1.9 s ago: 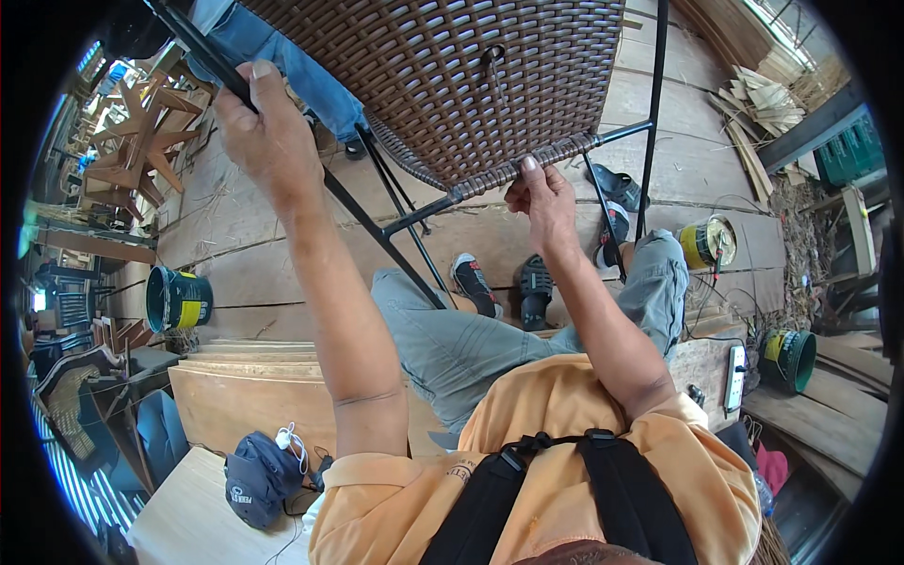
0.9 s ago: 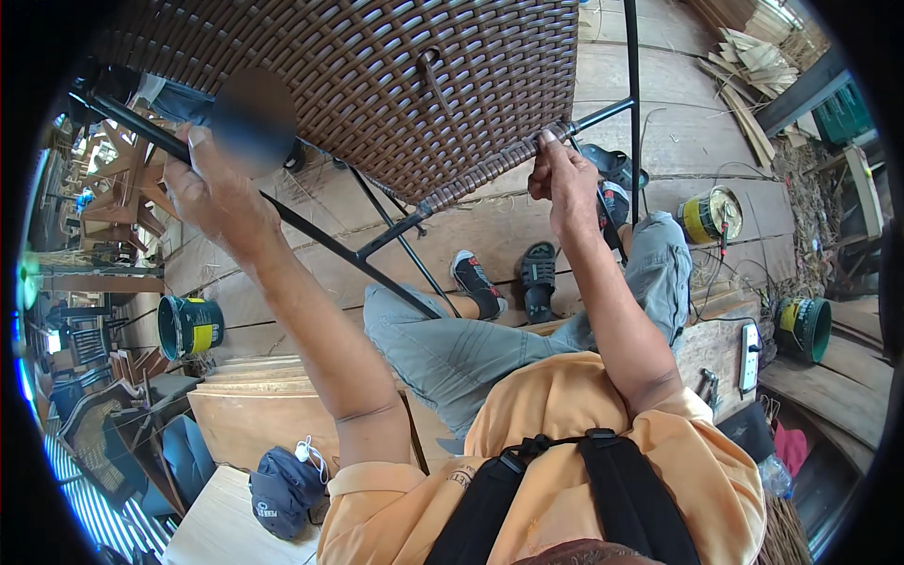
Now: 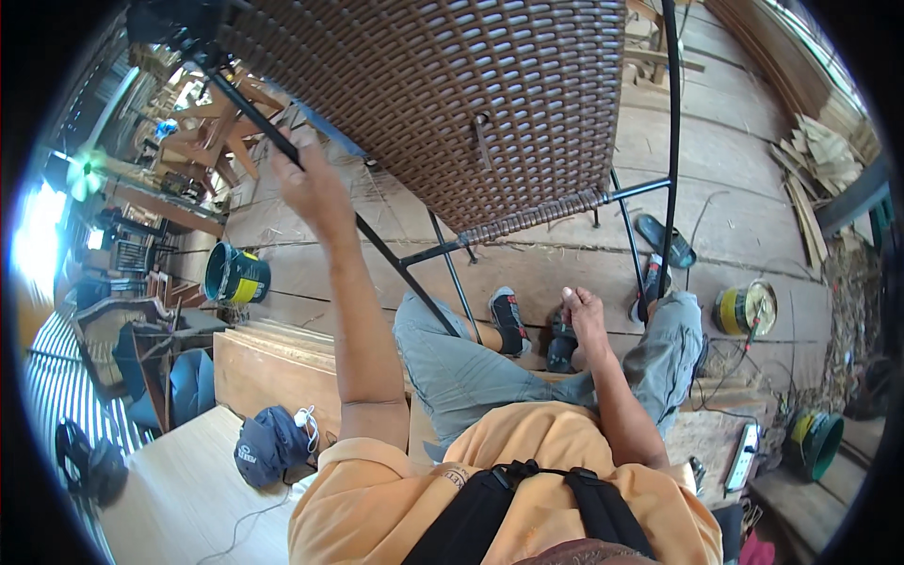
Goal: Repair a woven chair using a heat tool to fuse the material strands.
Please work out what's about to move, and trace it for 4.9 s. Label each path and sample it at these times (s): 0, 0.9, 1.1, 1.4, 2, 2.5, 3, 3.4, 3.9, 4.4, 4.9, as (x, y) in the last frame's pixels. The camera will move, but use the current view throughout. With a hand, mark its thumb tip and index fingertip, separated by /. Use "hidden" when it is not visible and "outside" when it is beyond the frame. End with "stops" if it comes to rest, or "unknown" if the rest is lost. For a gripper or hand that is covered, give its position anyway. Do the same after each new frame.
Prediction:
brown woven chair with black metal frame: (480, 141) (487, 127) (476, 124) (495, 134) (514, 133) (481, 93) (478, 76) (475, 91) (480, 85) (465, 95) (471, 91)
left hand: (304, 137)/(296, 132) (469, 134)/(460, 134) (469, 120)/(467, 112) (482, 113)/(479, 105) (477, 115)/(478, 105) (452, 135)/(451, 117) (450, 136)/(445, 114) (468, 133)/(461, 115) outside outside outside
right hand: (563, 289)/(563, 305) (544, 251)/(541, 264) (491, 161)/(474, 165) (501, 143)/(491, 153) (493, 109)/(498, 123) (496, 119)/(485, 92) (500, 100)/(504, 79) (514, 158)/(510, 148) (509, 107)/(519, 108) outside outside

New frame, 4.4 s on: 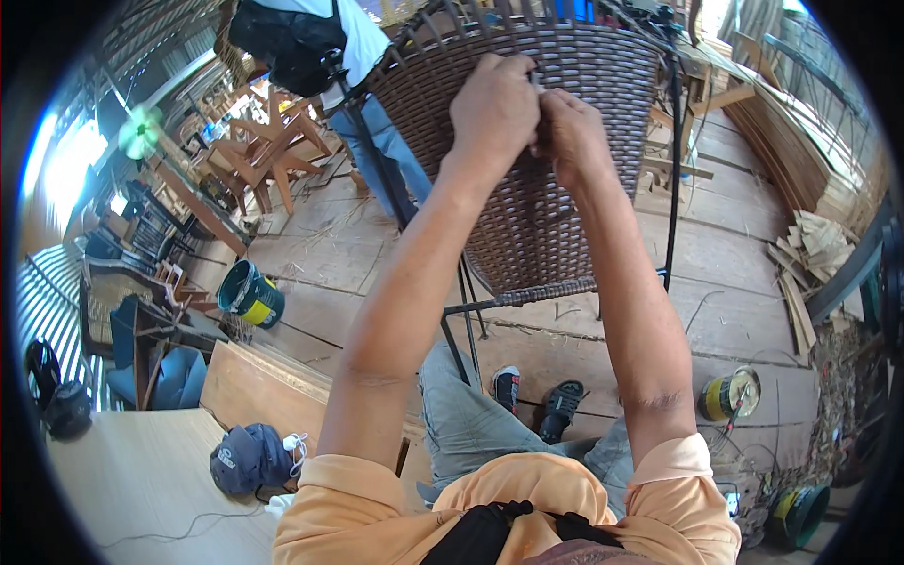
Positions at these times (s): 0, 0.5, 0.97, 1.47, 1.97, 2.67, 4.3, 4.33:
brown woven chair with black metal frame: (530, 191) (531, 188) (532, 187) (544, 202) (561, 216) (551, 205) (558, 191) (560, 187)
red and black soldering iron: (736, 412) (736, 412) (736, 412) (736, 412) (736, 412) (736, 412) (742, 348) (739, 332)
left hand: (516, 78)/(527, 66) (534, 65)/(535, 62) (528, 63)/(535, 48) (547, 48)/(552, 44) (635, 32)/(606, 26) (520, 241)/(529, 215) (546, 229)/(532, 233) (548, 229)/(533, 234)
right hand: (538, 90)/(529, 105) (548, 71)/(537, 80) (534, 72)/(549, 78) (649, 252)/(637, 260) (640, 358)/(633, 364) (637, 407)/(652, 390) (728, 361)/(723, 363) (722, 346)/(717, 349)

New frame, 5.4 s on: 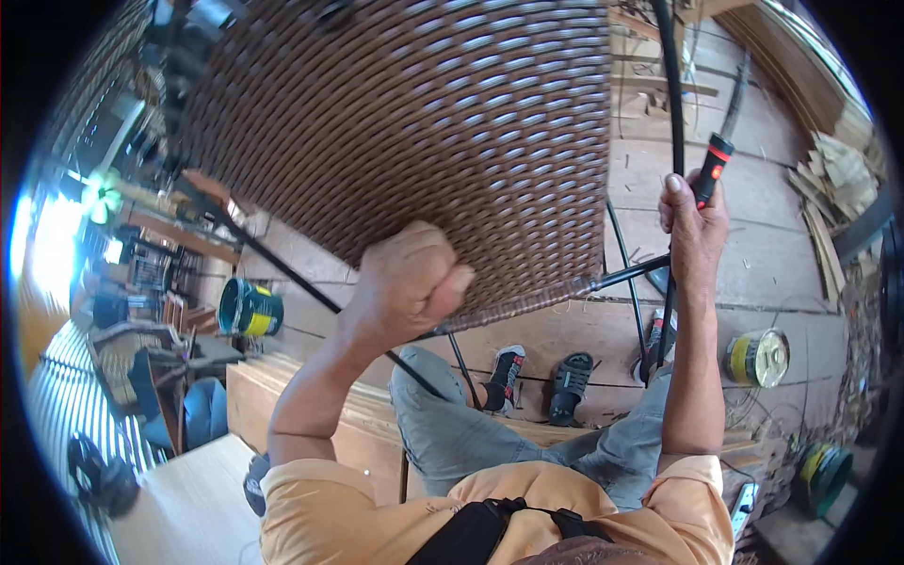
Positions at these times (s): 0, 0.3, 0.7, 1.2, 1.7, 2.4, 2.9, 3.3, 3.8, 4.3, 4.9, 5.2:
brown woven chair with black metal frame: (452, 177) (463, 185) (482, 172) (462, 190) (469, 194) (477, 184) (436, 214) (439, 221) (452, 232) (445, 254) (428, 271) (425, 271)
red and black soldering iron: (720, 148) (723, 148) (728, 142) (730, 139) (730, 143) (731, 144) (707, 249) (617, 306) (546, 293) (540, 288) (490, 317) (485, 317)
left hand: (464, 267)/(435, 274) (444, 295)/(419, 297) (358, 276)/(371, 246) (355, 254)/(371, 223) (357, 257)/(378, 228) (378, 250)/(405, 236) (424, 269)/(403, 246) (419, 214)/(395, 197) (414, 179)/(385, 172) (407, 186)/(378, 180) (381, 215)/(378, 202) (379, 211)/(378, 200)
right hand: (670, 175)/(679, 183) (677, 172)/(680, 184) (683, 165)/(687, 180) (683, 164)/(686, 177) (687, 165)/(690, 180) (686, 164)/(691, 178) (677, 285)/(668, 283) (595, 356)/(603, 337) (534, 334)/(545, 328) (535, 331)/(546, 329) (482, 357)/(503, 358) (477, 358)/(496, 357)

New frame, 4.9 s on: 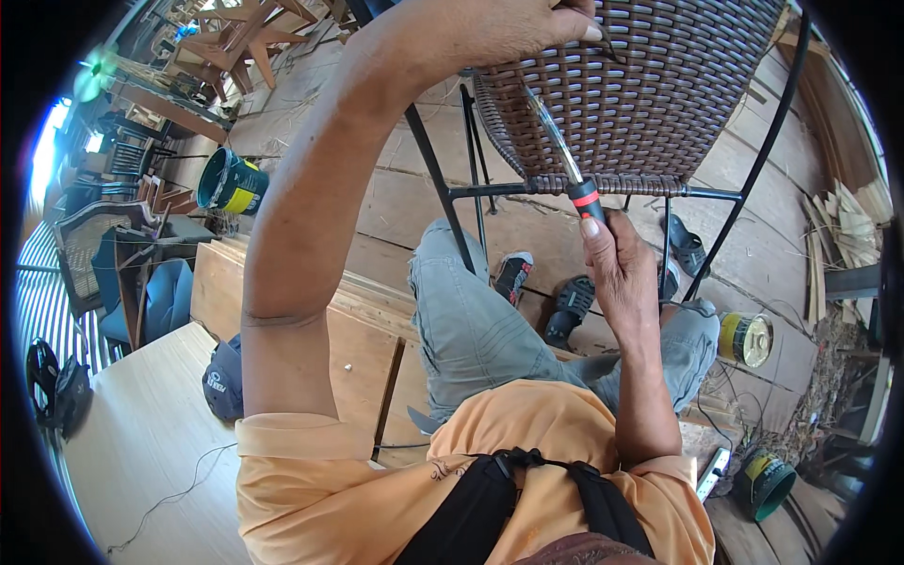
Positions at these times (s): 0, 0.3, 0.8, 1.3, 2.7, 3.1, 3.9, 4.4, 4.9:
brown woven chair with black metal frame: (607, 99) (598, 100) (599, 100) (600, 103) (603, 113) (606, 116) (607, 99) (613, 115) (607, 128)
red and black soldering iron: (582, 191) (577, 189) (584, 184) (587, 182) (592, 179) (644, 254) (669, 210) (631, 180) (641, 189)
left hand: (597, 24)/(572, 18) (590, 22)/(567, 17) (592, 20)/(570, 14) (593, 19)/(570, 14) (592, 25)/(572, 17) (539, 35)/(519, 18) (513, 58)/(486, 22) (549, 58)/(512, 21) (626, 21)/(573, 18)
right hand: (587, 222)/(591, 235) (582, 221)/(585, 231) (587, 217)/(590, 234) (592, 214)/(593, 230) (597, 211)/(595, 232) (637, 284)/(632, 286) (659, 239)/(651, 239) (631, 209)/(625, 215) (642, 218)/(628, 226)

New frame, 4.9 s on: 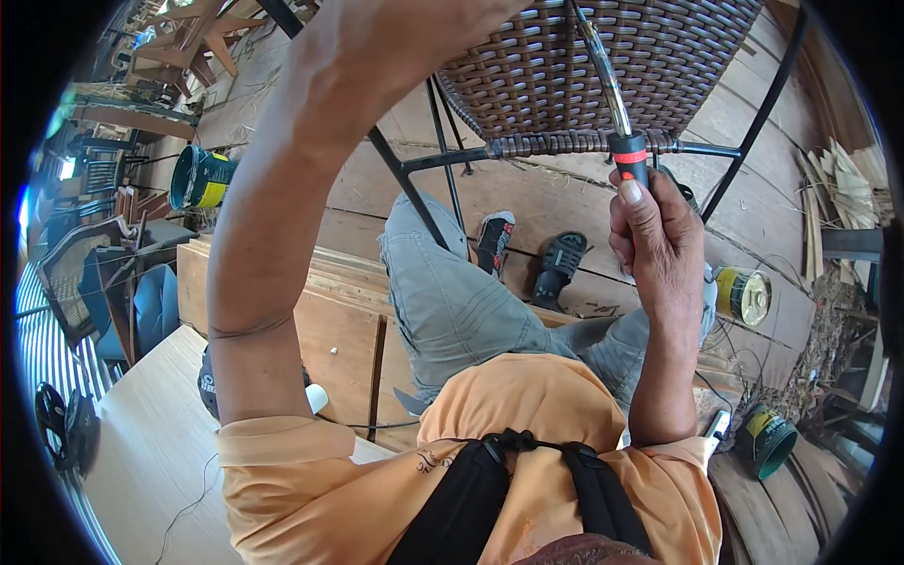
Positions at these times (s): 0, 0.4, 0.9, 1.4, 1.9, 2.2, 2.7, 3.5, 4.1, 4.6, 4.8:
brown woven chair with black metal frame: (579, 73) (585, 69) (584, 68) (579, 68) (579, 66) (616, 63) (589, 39) outside outside stops
red and black soldering iron: (627, 144) (630, 139) (630, 136) (653, 132) (660, 136) (730, 204) (720, 179) (711, 171) (701, 153) stops
left hand: outside outside outside outside outside outside (515, 52)/(510, 32) (585, 45)/(535, 36) (558, 32)/(513, 38) (555, 30)/(510, 38) unknown
right hand: (629, 179)/(614, 187) (629, 173)/(613, 183) (630, 168)/(613, 179) (656, 163)/(649, 199) (668, 171)/(659, 207) (717, 232)/(693, 226) (705, 202)/(688, 208) (700, 193)/(683, 200) (697, 176)/(677, 182) (696, 178)/(673, 183) (700, 174)/(680, 197)

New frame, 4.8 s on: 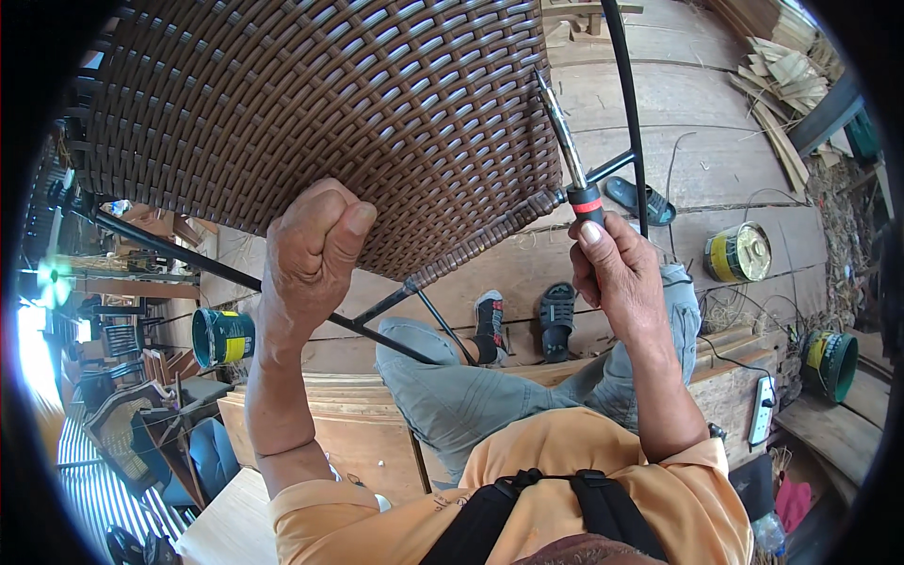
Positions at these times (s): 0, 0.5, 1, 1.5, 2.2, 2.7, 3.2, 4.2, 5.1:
brown woven chair with black metal frame: (378, 152) (383, 151) (374, 153) (364, 155) (408, 170) (420, 177) (431, 132) (421, 150) (431, 180)
red and black soldering iron: (583, 194) (583, 191) (579, 191) (664, 119) (603, 19) (601, 23) (591, 12) (665, 212) (563, 242)
right hand: (585, 222)/(581, 250) (589, 222)/(568, 242) (595, 218)/(567, 245) (619, 152)/(622, 158) (552, 46)/(562, 42) (549, 44)/(560, 42) (537, 39)/(549, 39) (635, 228)/(638, 235) (537, 272)/(548, 278)

